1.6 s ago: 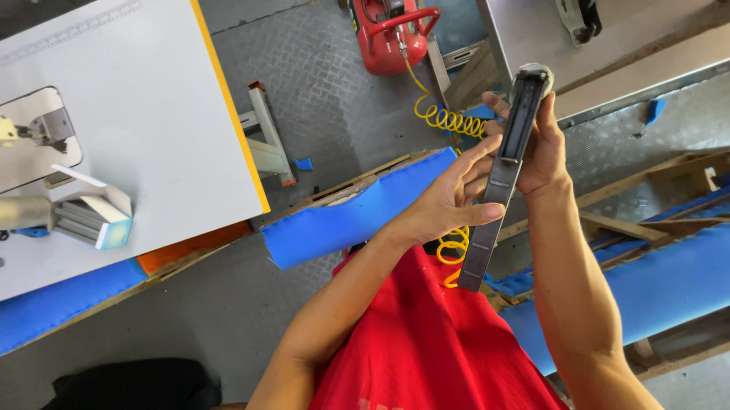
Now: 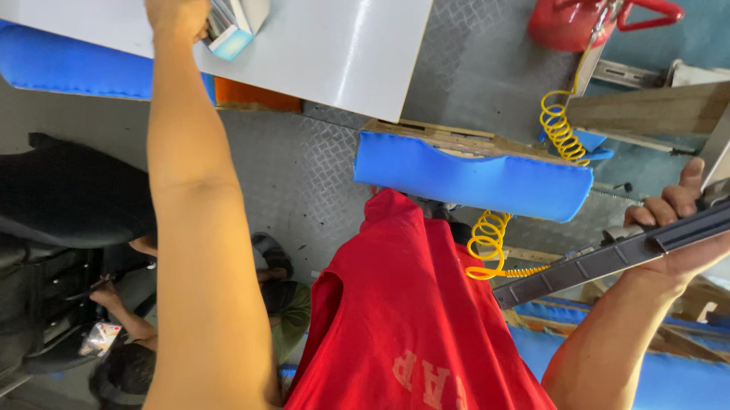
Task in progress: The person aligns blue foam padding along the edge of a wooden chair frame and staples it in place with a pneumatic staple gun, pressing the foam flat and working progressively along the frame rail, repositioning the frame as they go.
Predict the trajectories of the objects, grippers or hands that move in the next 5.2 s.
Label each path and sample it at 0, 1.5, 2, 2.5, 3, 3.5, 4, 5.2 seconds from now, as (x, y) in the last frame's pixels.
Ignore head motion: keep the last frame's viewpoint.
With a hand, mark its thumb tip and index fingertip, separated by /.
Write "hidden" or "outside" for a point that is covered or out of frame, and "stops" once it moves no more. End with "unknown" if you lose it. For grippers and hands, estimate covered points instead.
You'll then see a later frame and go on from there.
pneumatic staple gun: (673, 237) (709, 213) (662, 220) (639, 226) (680, 237) outside (712, 218) (729, 287)
strip of metal staples: hidden outside outside outside (459, 6) outside outside (715, 276)
right hand: outside/(693, 188) outside outside/(691, 167) (719, 222)/(667, 178) outside/(697, 191) outside (712, 240)/(695, 187) outside/(726, 231)

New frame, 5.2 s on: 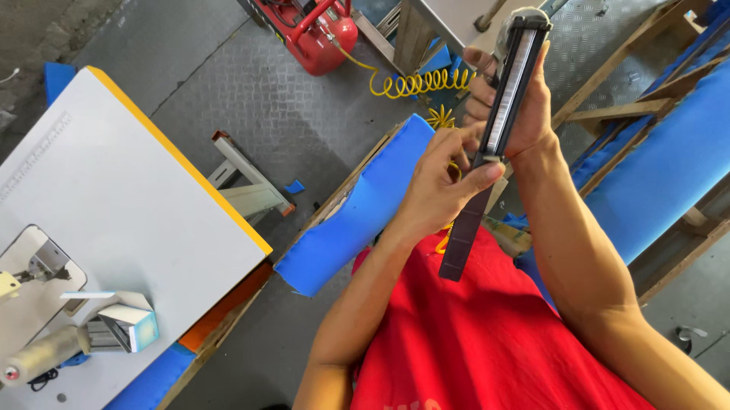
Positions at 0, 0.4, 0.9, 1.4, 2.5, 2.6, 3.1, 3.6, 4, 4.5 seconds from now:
pneumatic staple gun: (510, 97) (470, 86) (474, 78) (482, 88) (529, 36) (530, 39) (553, 95) (456, 150) (457, 139) (460, 136)
wooden chair frame with blue foam padding: (351, 203) (351, 203) (351, 203) (351, 203) (351, 203) (351, 203) (386, 176) (381, 173) stops
left hand: (501, 173)/(487, 130) (464, 107)/(470, 103) (448, 91)/(456, 107) (424, 112)/(457, 114) (436, 52)/(479, 67) (441, 66)/(468, 71) (365, 181)/(357, 181) (397, 190)/(371, 179) (393, 188)/(372, 185) (387, 185)/(375, 183)
right hand: (551, 44)/(472, 66) (512, 55)/(462, 73) (508, 72)/(461, 94) (512, 87)/(479, 95) (568, 31)/(521, 43) (569, 35)/(524, 52) (550, 104)/(548, 103) (460, 178)/(460, 158) (462, 164)/(458, 118) (475, 160)/(460, 106)

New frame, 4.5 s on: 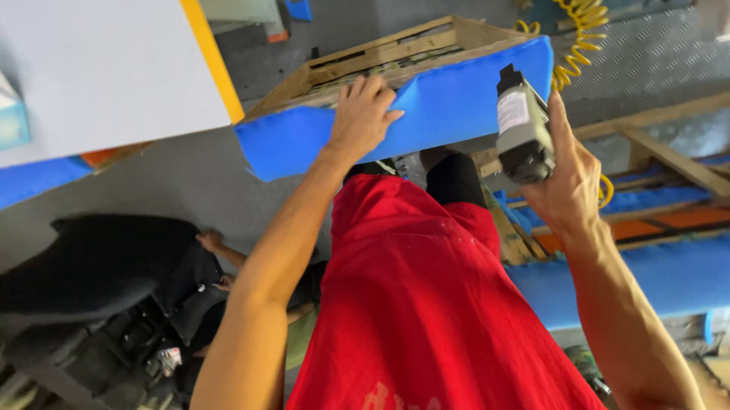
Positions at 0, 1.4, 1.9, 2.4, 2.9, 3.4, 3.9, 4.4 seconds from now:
pneumatic staple gun: (522, 128) (450, 155) (434, 142) (432, 141) (429, 140) (464, 150) (428, 146) (424, 142)
wooden chair frame with blue foam padding: (401, 97) (403, 89) stops
left hand: (401, 114)/(389, 101) (407, 106)/(393, 102) (400, 101)/(391, 102) (400, 102)/(391, 104) (399, 105)/(391, 104) (401, 131)/(380, 114) (391, 105)/(379, 93) (387, 108)/(379, 99)
right hand: (513, 163)/(556, 94) (422, 171)/(435, 164) (416, 163)/(424, 165) (414, 162)/(420, 161) (412, 161)/(420, 161) (442, 171)/(453, 158) (407, 167)/(419, 158) (405, 165)/(415, 160)

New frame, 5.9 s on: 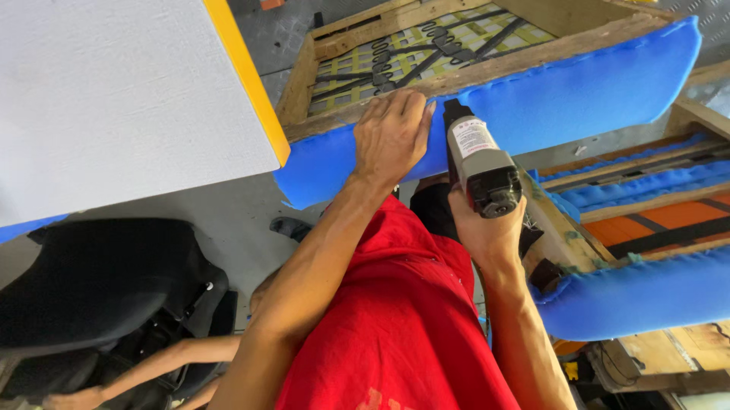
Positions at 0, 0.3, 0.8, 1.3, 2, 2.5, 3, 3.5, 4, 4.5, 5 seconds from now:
pneumatic staple gun: (480, 158) (487, 158) (478, 153) (489, 149) (467, 162) (469, 149) (473, 151) (475, 145) (467, 147) (466, 151) (461, 161)
wooden chair frame with blue foam padding: (479, 84) (483, 83) (477, 77) (469, 77) (468, 75) (467, 71) (471, 63) (472, 61) (464, 70) (470, 76) (468, 76)
left hand: (433, 107)/(419, 105) (434, 106)/(419, 106) (426, 108)/(415, 105) (422, 135)/(401, 114) (414, 99)/(399, 101) (411, 99)/(399, 101) (425, 111)/(408, 88) (419, 91)/(409, 89) (414, 103)/(407, 98) (419, 119)/(401, 106) (405, 111)/(395, 107)
right hand: (458, 189)/(469, 177) (461, 186)/(476, 169) (454, 183)/(465, 175) (461, 182)/(476, 160) (442, 191)/(452, 178) (444, 181)/(458, 159) (448, 181)/(459, 157) (449, 177)/(461, 156) (443, 174)/(455, 158) (444, 179)/(455, 163) (440, 192)/(451, 175)

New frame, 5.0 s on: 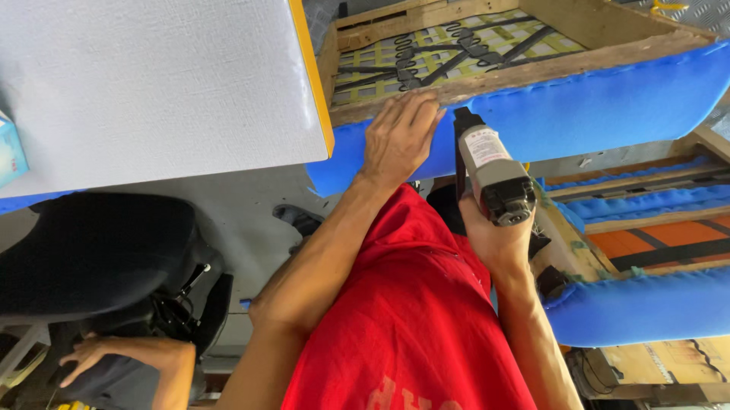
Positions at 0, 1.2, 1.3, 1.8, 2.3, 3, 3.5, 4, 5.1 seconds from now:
pneumatic staple gun: (492, 166) (475, 156) (474, 157) (493, 157) (486, 158) (488, 161) (490, 164) (475, 165) (464, 163)
left hand: (442, 112)/(433, 108) (434, 105)/(428, 102) (437, 107)/(430, 103) (436, 110)/(432, 105) (436, 116)/(433, 109) (430, 116)/(420, 107) (440, 130)/(425, 114) (433, 115)/(423, 107) (412, 133)/(401, 113)
right hand: (467, 195)/(479, 179) (452, 185)/(459, 181) (452, 185)/(460, 182) (462, 185)/(471, 169) (459, 187)/(471, 175) (464, 192)/(480, 174) (468, 194)/(480, 172) (454, 198)/(463, 184) (442, 190)/(453, 175)

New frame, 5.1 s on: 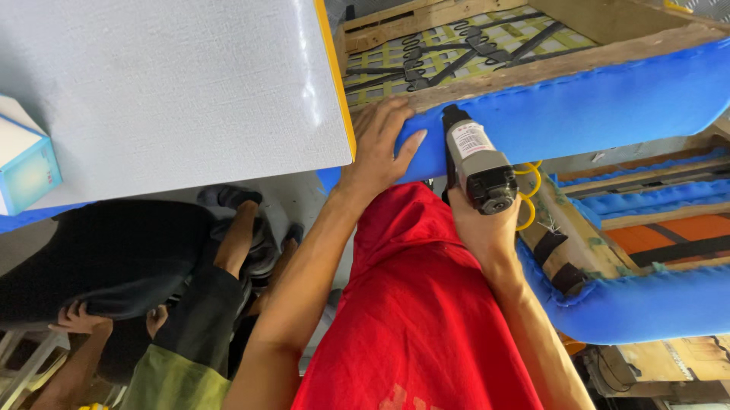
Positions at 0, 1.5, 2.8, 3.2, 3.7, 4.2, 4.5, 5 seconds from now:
pneumatic staple gun: (478, 159) (473, 173) (471, 165) (478, 165) (468, 170) (460, 167) (458, 171) (463, 168)
left hand: (425, 132)/(415, 111) (426, 121)/(421, 118) (425, 123)/(420, 121) (411, 140)/(403, 124) (422, 118)/(411, 114) stops
right hand: (456, 187)/(467, 172) (450, 198)/(461, 182) (448, 191)/(459, 175) (455, 193)/(465, 176) (449, 199)/(458, 186) (443, 198)/(449, 193) (440, 202)/(448, 192) (441, 195)/(452, 181)

